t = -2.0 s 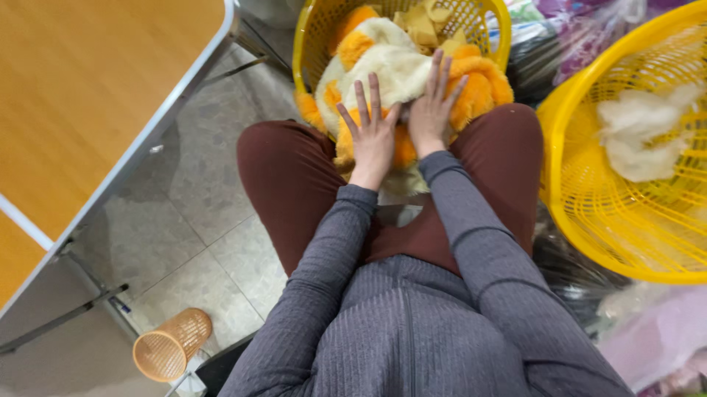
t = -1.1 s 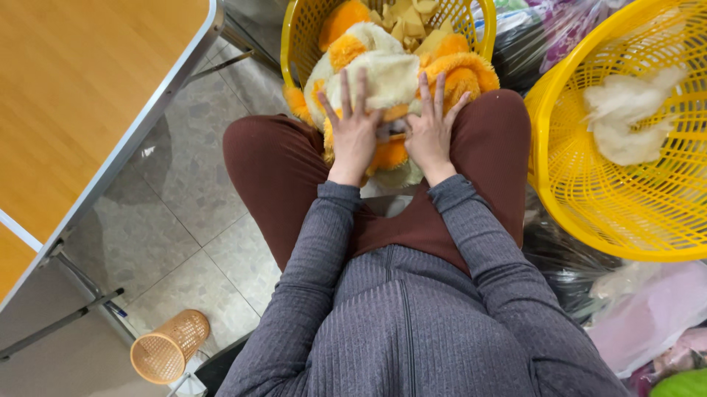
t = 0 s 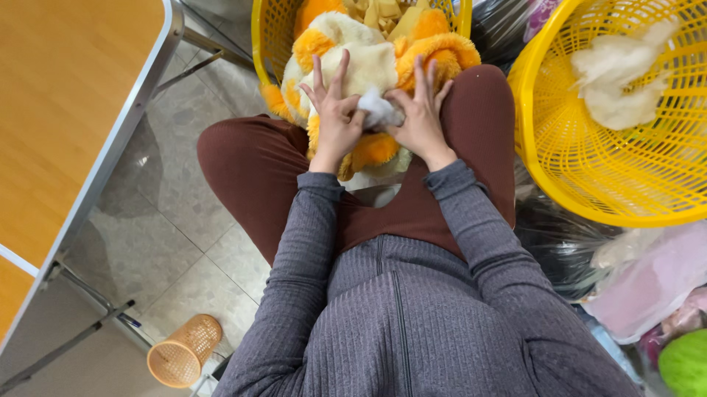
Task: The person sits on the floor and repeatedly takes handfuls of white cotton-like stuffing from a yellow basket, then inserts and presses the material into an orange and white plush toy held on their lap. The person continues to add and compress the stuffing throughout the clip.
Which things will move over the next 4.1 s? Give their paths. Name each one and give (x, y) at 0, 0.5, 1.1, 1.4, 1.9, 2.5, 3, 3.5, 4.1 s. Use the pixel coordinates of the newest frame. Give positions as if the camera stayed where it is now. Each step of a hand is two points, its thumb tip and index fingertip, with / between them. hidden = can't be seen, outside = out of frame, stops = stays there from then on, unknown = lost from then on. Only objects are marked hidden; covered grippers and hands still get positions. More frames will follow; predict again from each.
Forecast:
clump of white stuffing: (378, 109) (381, 113) (373, 110) (377, 109) (378, 104) (351, 101) (335, 99) (283, 98) (319, 116)
left hand: (359, 111)/(359, 119) (370, 117)/(377, 110) (345, 93)/(357, 80) (339, 101)/(356, 76) (357, 102)/(365, 90) (349, 98)/(343, 86) (310, 88)/(304, 68) (299, 92)/(268, 72) (328, 100)/(296, 82)
right hand: (380, 125)/(386, 102) (387, 114)/(388, 104) (396, 109)/(391, 106) (395, 110)/(386, 96) (386, 107)/(391, 90) (396, 111)/(384, 98) (394, 104)/(392, 111) (377, 110)/(380, 86) (373, 113)/(364, 98)

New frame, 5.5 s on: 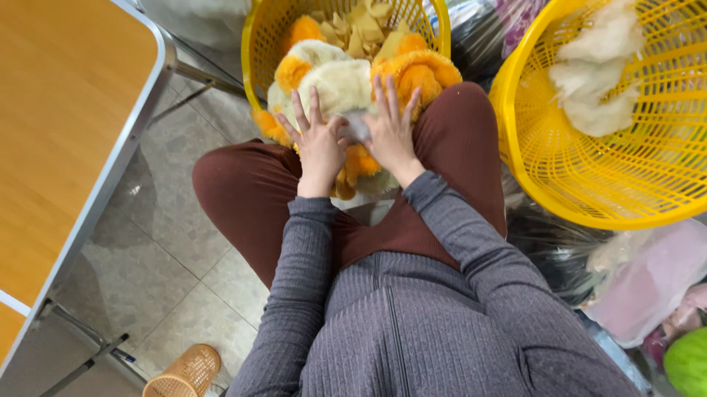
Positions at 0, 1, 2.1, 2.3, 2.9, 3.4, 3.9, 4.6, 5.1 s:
orange and white plush toy: (351, 95) (355, 100) (354, 99) (350, 100) (353, 91) (349, 92) (348, 92) (354, 92) (368, 87)
clump of white stuffing: (355, 125) (360, 130) (366, 137) (362, 128) (339, 123) (340, 117) (347, 122) (340, 128) (313, 121)
left hand: (346, 141)/(346, 128) (341, 124)/(346, 130) (354, 134)/(368, 120) (350, 121)/(356, 119) (342, 122)/(344, 114) (344, 121)/(340, 104) (351, 120)/(345, 114) (355, 120)/(340, 113) (311, 96)/(285, 78)
right hand: (361, 138)/(363, 122) (368, 139)/(366, 119) (361, 134)/(363, 125) (357, 143)/(367, 109) (374, 139)/(370, 95) (367, 133)/(359, 113) (365, 131)/(364, 107) (384, 108)/(374, 109) (376, 133)/(375, 106)

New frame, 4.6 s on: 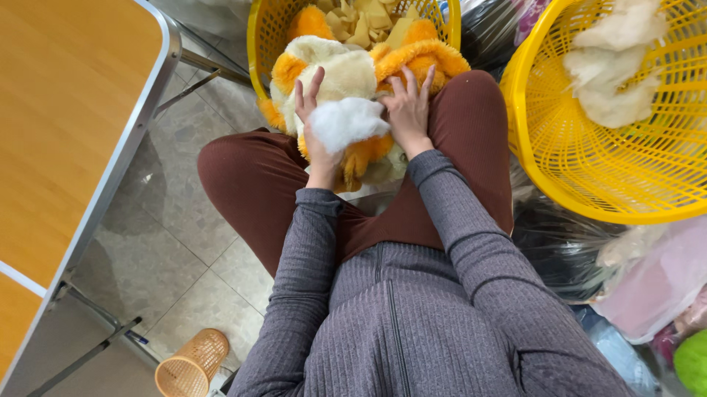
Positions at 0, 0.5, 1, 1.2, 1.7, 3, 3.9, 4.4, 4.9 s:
orange and white plush toy: (358, 86) (372, 81) (349, 91) (349, 91) (349, 91) (351, 100) (357, 95) (349, 90) (340, 84)
clump of white stuffing: (345, 122) (317, 116) (365, 119) (416, 78) (583, 72) (553, 81) stops
clump of white stuffing: hidden hidden hidden hidden (352, 126) (365, 135) (364, 125) (365, 121) (357, 117)
left hand: (359, 114)/(345, 108) (314, 91)/(288, 72) (364, 105)/(347, 88) (353, 107)/(310, 88) (322, 102)/(291, 79) (336, 106)/(330, 105) (323, 112)/(317, 104) (314, 106)/(312, 100) (318, 111)/(312, 101)
right hand: (390, 102)/(380, 103) (381, 128)/(381, 100) (372, 137)/(383, 94) (435, 108)/(449, 83) (559, 109)/(629, 91) (383, 137)/(378, 136) (371, 123)/(371, 117) (380, 121)/(377, 114) (367, 138)/(372, 100)

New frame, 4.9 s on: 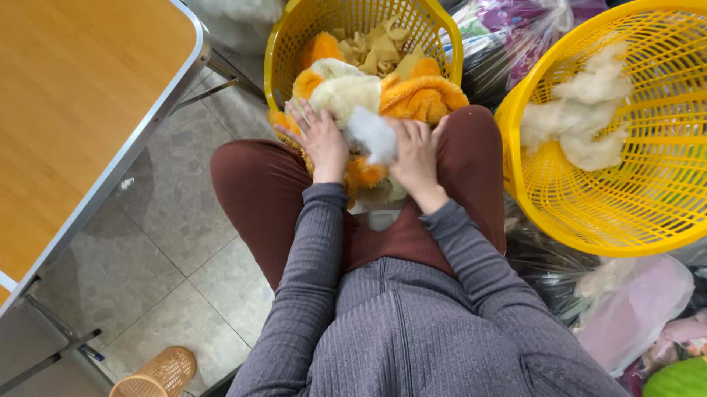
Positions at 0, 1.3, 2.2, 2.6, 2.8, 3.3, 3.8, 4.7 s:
clump of white stuffing: (373, 135) (372, 141) (355, 126) (343, 132) (341, 130) (342, 122) (364, 107) (344, 106)
left hand: (329, 127)/(325, 117) (349, 132)/(359, 119) (349, 134)/(348, 113) (334, 115)/(310, 97) (338, 114)/(316, 95) (343, 133)/(321, 111) (374, 145)/(353, 143) (332, 129)/(329, 112)
right hand: (378, 156)/(389, 121) (385, 133)/(379, 132) (389, 127)/(379, 106) (386, 125)/(386, 107) (384, 132)/(381, 107) (368, 131)/(368, 125) (382, 130)/(382, 125) (391, 128)/(382, 127)

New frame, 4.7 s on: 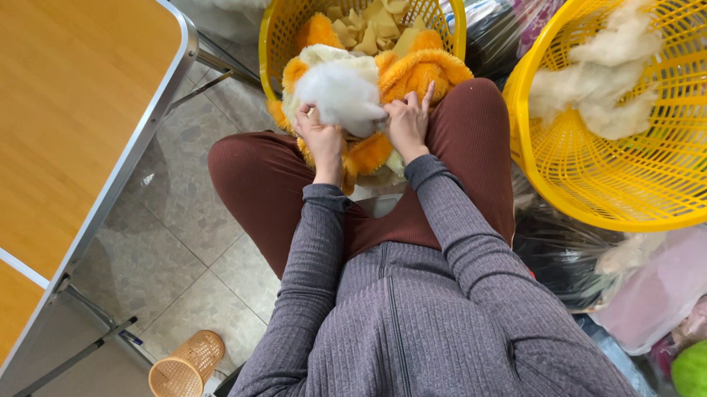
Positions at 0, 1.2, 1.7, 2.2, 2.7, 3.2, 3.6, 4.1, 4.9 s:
clump of white stuffing: (340, 95) (627, 37) (675, 95) stops
left hand: (331, 120)/(327, 102) (366, 115)/(358, 101) (337, 122)/(338, 105) (361, 125)/(369, 111) (361, 124)/(368, 110) (374, 127)/(378, 117) (371, 128)/(376, 121) (350, 117)/(360, 117) (347, 128)/(347, 112)
right hand: (393, 112)/(384, 112) (589, 60)/(629, 62) (407, 106)/(419, 83) (387, 120)/(379, 119) (385, 112)/(378, 103) (388, 104)/(380, 108) (388, 104)/(383, 108) (397, 106)/(387, 106) (381, 125)/(378, 122)

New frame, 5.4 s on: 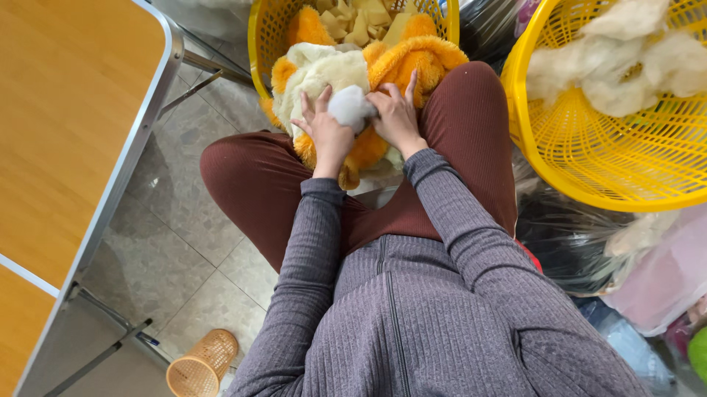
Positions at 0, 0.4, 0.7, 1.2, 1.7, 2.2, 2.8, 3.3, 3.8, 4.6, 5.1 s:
clump of white stuffing: (349, 107) (352, 115) (349, 116) (319, 103) (485, 51) (612, 53) stops
clump of white stuffing: hidden hidden hidden (365, 114) (365, 114) (365, 114) (360, 117) (365, 123) (353, 115) (326, 109) (323, 103)
left hand: (347, 125)/(341, 98) (356, 125)/(353, 99) (353, 121)/(350, 100) (330, 106)/(313, 84) (376, 119)/(344, 92) (344, 102)/(330, 87) (340, 123)/(351, 110) (357, 118)/(362, 121) (348, 120)/(356, 116) (318, 98)/(306, 80) (317, 96)/(308, 82)
right hand: (372, 116)/(366, 99) (374, 104)/(371, 104) (375, 102)/(371, 106) (348, 137)/(359, 95) (486, 66)/(519, 42) (530, 60)/(549, 43) (379, 122)/(378, 115) (370, 120)/(364, 117) (388, 114)/(385, 109) (380, 123)/(375, 99) (356, 134)/(362, 93)

